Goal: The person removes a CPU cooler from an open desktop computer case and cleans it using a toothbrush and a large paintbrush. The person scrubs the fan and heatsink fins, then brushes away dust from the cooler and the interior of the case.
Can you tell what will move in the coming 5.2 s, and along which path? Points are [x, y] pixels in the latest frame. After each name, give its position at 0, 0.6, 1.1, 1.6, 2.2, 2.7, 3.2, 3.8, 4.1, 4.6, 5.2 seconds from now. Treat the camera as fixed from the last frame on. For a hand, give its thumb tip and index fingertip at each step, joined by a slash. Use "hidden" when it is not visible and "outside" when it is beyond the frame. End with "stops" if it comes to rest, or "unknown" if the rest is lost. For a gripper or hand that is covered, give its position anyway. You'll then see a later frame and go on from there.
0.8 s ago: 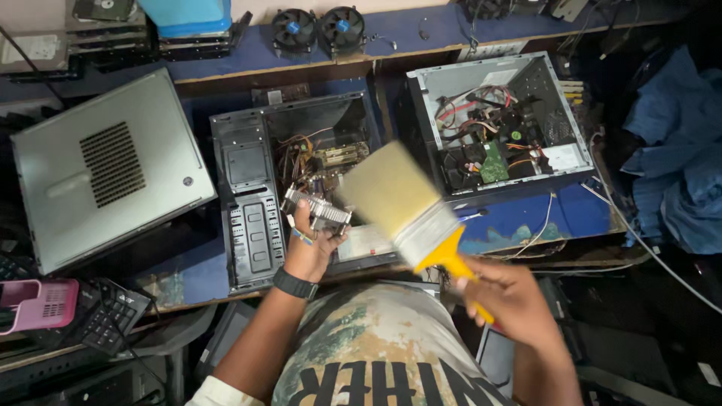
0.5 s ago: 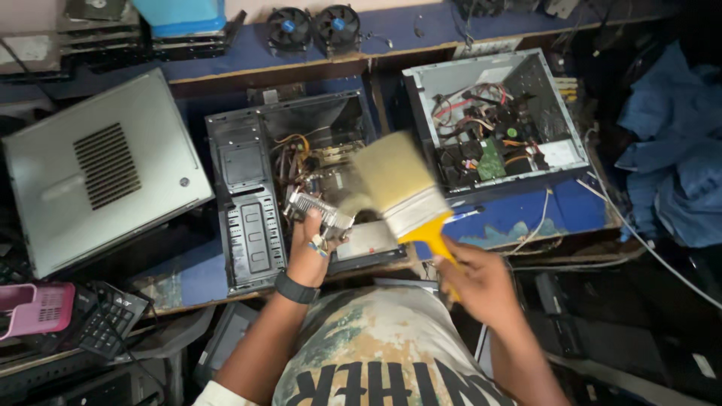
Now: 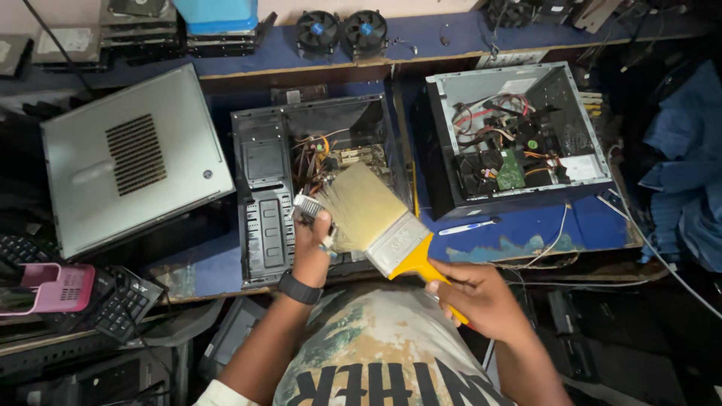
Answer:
large paintbrush with yellow handle: [398, 245] [473, 192] [428, 216] [395, 254] [447, 214] [401, 253] [399, 249] [462, 208] [413, 255] [390, 246] [384, 211]
CPU cooler with finned heatsink and green-labelled fan: [317, 215] [320, 222] [316, 222] [292, 215] [300, 218] [297, 219] [308, 223] [321, 223] [315, 217] [295, 205] [290, 208]
left hand: [324, 212]/[318, 194] [299, 211]/[329, 212] [295, 213]/[322, 205] [301, 213]/[286, 192] [284, 213]/[302, 201] [291, 212]/[305, 201] [312, 219]/[311, 202] [299, 211]/[335, 215] [294, 208]/[336, 202] [285, 208]/[318, 197] [263, 211]/[302, 191]
right hand: [431, 290]/[422, 263] [477, 248]/[474, 230] [441, 266]/[436, 243] [430, 296]/[422, 263] [464, 263]/[462, 238] [440, 301]/[431, 267] [430, 298]/[424, 268] [476, 265]/[476, 241] [455, 303]/[447, 271] [431, 288]/[428, 256] [414, 257]/[417, 225]

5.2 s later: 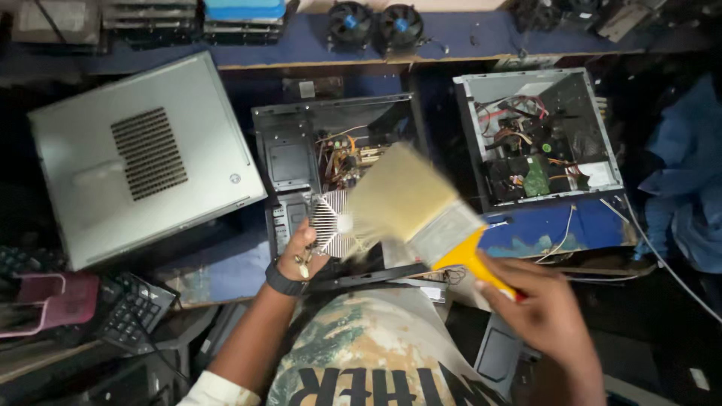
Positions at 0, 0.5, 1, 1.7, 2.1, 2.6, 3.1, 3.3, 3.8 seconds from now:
large paintbrush with yellow handle: [446, 235] [492, 217] [527, 264] [505, 237] [499, 234] [559, 279] [439, 185] [429, 182] [404, 181]
CPU cooler with finned heatsink and green-labelled fan: [336, 224] [337, 236] [339, 223] [351, 218] [352, 214] [356, 222] [378, 231] [374, 231] [341, 202]
left hand: [312, 229]/[345, 204] [303, 240]/[355, 205] [352, 254]/[320, 185] [357, 243]/[336, 189] [364, 246]/[328, 179] [362, 253]/[342, 185] [374, 259]/[360, 208] [381, 266]/[333, 186] [317, 206]/[340, 169]
right hand: [481, 285]/[484, 252] [504, 266]/[517, 242] [510, 270]/[502, 275] [481, 245]/[482, 248] [478, 236]/[478, 241] [515, 279]/[510, 285] [410, 235]/[418, 230] [409, 230]/[400, 221] [392, 225]/[389, 228]

